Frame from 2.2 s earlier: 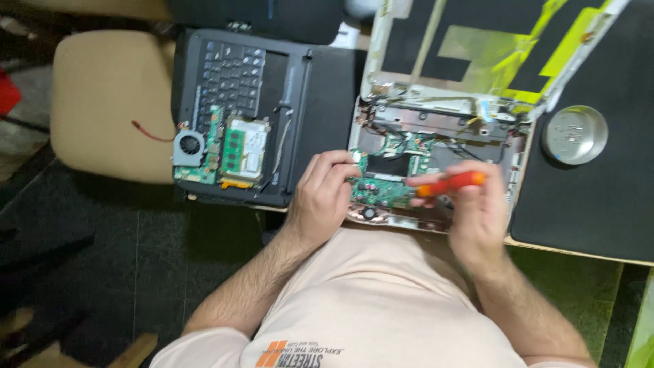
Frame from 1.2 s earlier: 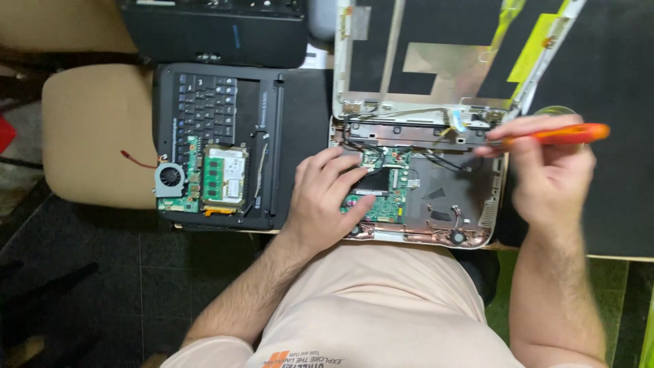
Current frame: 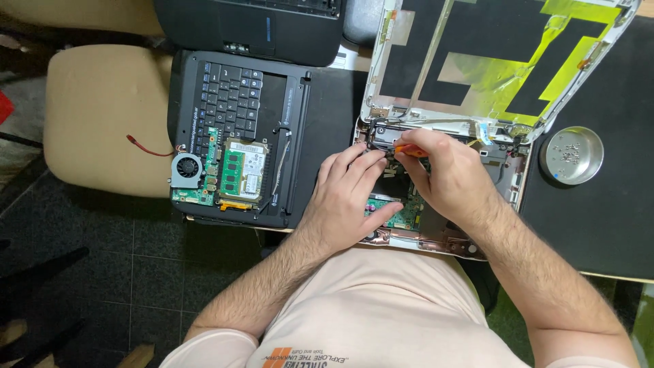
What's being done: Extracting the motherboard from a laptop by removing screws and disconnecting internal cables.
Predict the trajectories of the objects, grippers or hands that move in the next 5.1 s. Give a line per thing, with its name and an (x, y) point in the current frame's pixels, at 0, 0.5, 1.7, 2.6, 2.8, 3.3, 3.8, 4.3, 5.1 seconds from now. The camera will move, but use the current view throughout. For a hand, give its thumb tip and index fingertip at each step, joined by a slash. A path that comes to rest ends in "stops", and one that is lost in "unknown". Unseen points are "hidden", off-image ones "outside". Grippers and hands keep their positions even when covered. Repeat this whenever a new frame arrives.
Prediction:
orange-red screwdriver: (411, 150) (407, 150) (409, 150) (406, 165) (404, 160) (407, 163) (401, 159) (406, 156) (405, 149)
right hand: (403, 153)/(406, 134) (402, 156)/(401, 138) (404, 152)/(401, 126) (392, 175)/(402, 158) (413, 157)/(385, 153) (392, 176)/(398, 149) (396, 162)/(396, 150) (416, 147)/(394, 156) (415, 149)/(398, 133)

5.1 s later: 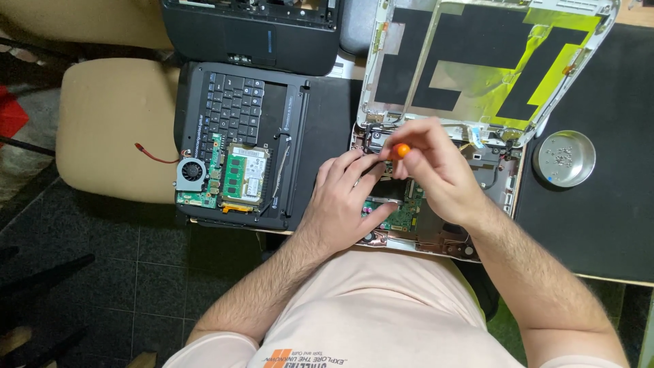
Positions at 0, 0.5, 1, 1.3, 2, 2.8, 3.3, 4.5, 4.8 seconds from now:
orange-red screwdriver: (400, 151) (405, 149) (406, 149) (404, 152) (404, 163) (410, 149) (411, 146) (399, 146) (411, 141)
right hand: (408, 151)/(392, 136) (400, 152)/(390, 136) (404, 152)/(391, 137) (413, 152)/(389, 140) (385, 174)/(401, 151) (401, 151)/(396, 134) (402, 150)/(398, 135) (409, 145)/(386, 131) (400, 147)/(397, 129)

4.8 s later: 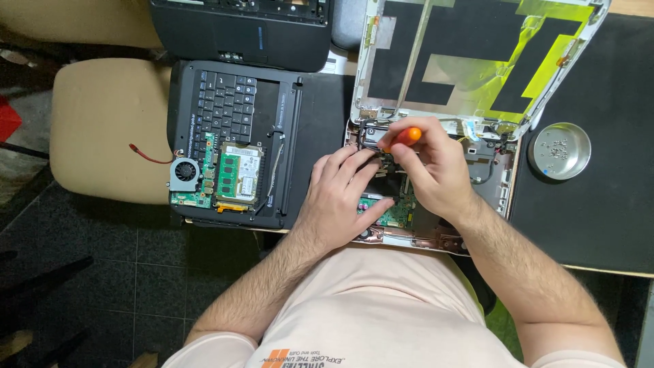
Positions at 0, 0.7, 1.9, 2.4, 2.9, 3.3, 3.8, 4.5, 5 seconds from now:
orange-red screwdriver: (406, 137) (407, 140) (393, 148) (410, 137) (402, 139) (402, 144) (402, 146) (403, 145) (395, 146)
left hand: (391, 201)/(380, 164) (391, 208)/(380, 165) (392, 203)/(379, 165) (391, 203)/(380, 162) (390, 202)/(380, 163) (390, 209)/(380, 165) stops
right hand: (394, 143)/(391, 125) (397, 144)/(397, 127) (406, 146)/(380, 136) (421, 143)/(400, 117) (409, 143)/(391, 124) (411, 147)/(390, 133) (408, 148)/(388, 129) (405, 151)/(391, 128) (394, 152)/(390, 132)

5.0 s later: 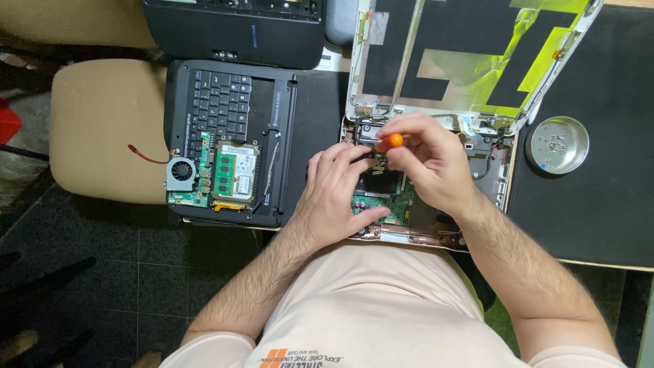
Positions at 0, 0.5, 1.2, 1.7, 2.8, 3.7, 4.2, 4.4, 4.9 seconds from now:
orange-red screwdriver: (390, 142) (392, 141) (396, 137) (397, 139) (529, 162) (642, 173) (468, 201) (482, 197) (485, 206)
left hand: (387, 210)/(375, 162) (388, 211)/(373, 162) (389, 218)/(364, 166) (384, 205)/(367, 163) (371, 184)/(367, 159) (394, 226)/(377, 167) (390, 217)/(379, 174) (397, 220)/(375, 176) (403, 235)/(369, 181)
right hand: (389, 148)/(385, 128) (404, 143)/(381, 121) (411, 136)/(385, 119) (393, 147)/(395, 120) (537, 151)/(548, 140) (618, 157)/(614, 155) (461, 208)/(446, 214) (469, 206)/(454, 217) (458, 219)/(467, 224)

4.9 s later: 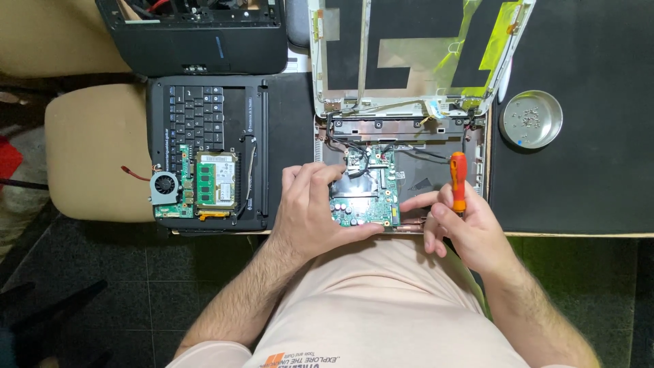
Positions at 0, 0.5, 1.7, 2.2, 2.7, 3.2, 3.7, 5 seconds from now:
orange-red screwdriver: (459, 188) (436, 158) (432, 142) (419, 153) (416, 144) (407, 145) (446, 173) (220, 70)
green laptop motherboard: (362, 188) (362, 192) (360, 202) (360, 198) (356, 205) (351, 216) (370, 190) (203, 127)
left hand: (381, 225)/(340, 175) (382, 230)/(339, 176) (379, 244)/(336, 183) (379, 239)/(336, 180) (374, 244)/(331, 186) (365, 261)/(327, 197) (389, 242)/(341, 193) (166, 146)/(173, 141)
right hand: (434, 204)/(444, 207) (403, 182)/(426, 176) (404, 159)/(419, 154) (399, 184)/(412, 173) (402, 166)/(414, 160) (399, 164)/(407, 157) (405, 212)/(435, 193) (220, 124)/(205, 81)

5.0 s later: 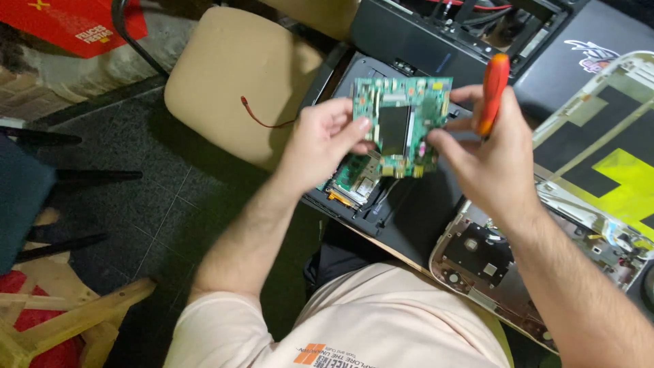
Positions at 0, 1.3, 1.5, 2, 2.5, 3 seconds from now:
orange-red screwdriver: (492, 100) (486, 81) (505, 132) outside (637, 328) outside
green laptop motherboard: (402, 126) (397, 103) stops
left hand: (368, 126)/(374, 125) (370, 70)/(373, 59) (388, 123)/(391, 130) (491, 254)/(465, 258) (464, 217)/(484, 222) (536, 192)/(542, 162)
right hand: (432, 137)/(458, 97) (438, 118)/(473, 107) (468, 155)/(487, 159) outside/(628, 307) (619, 328)/(645, 310) outside

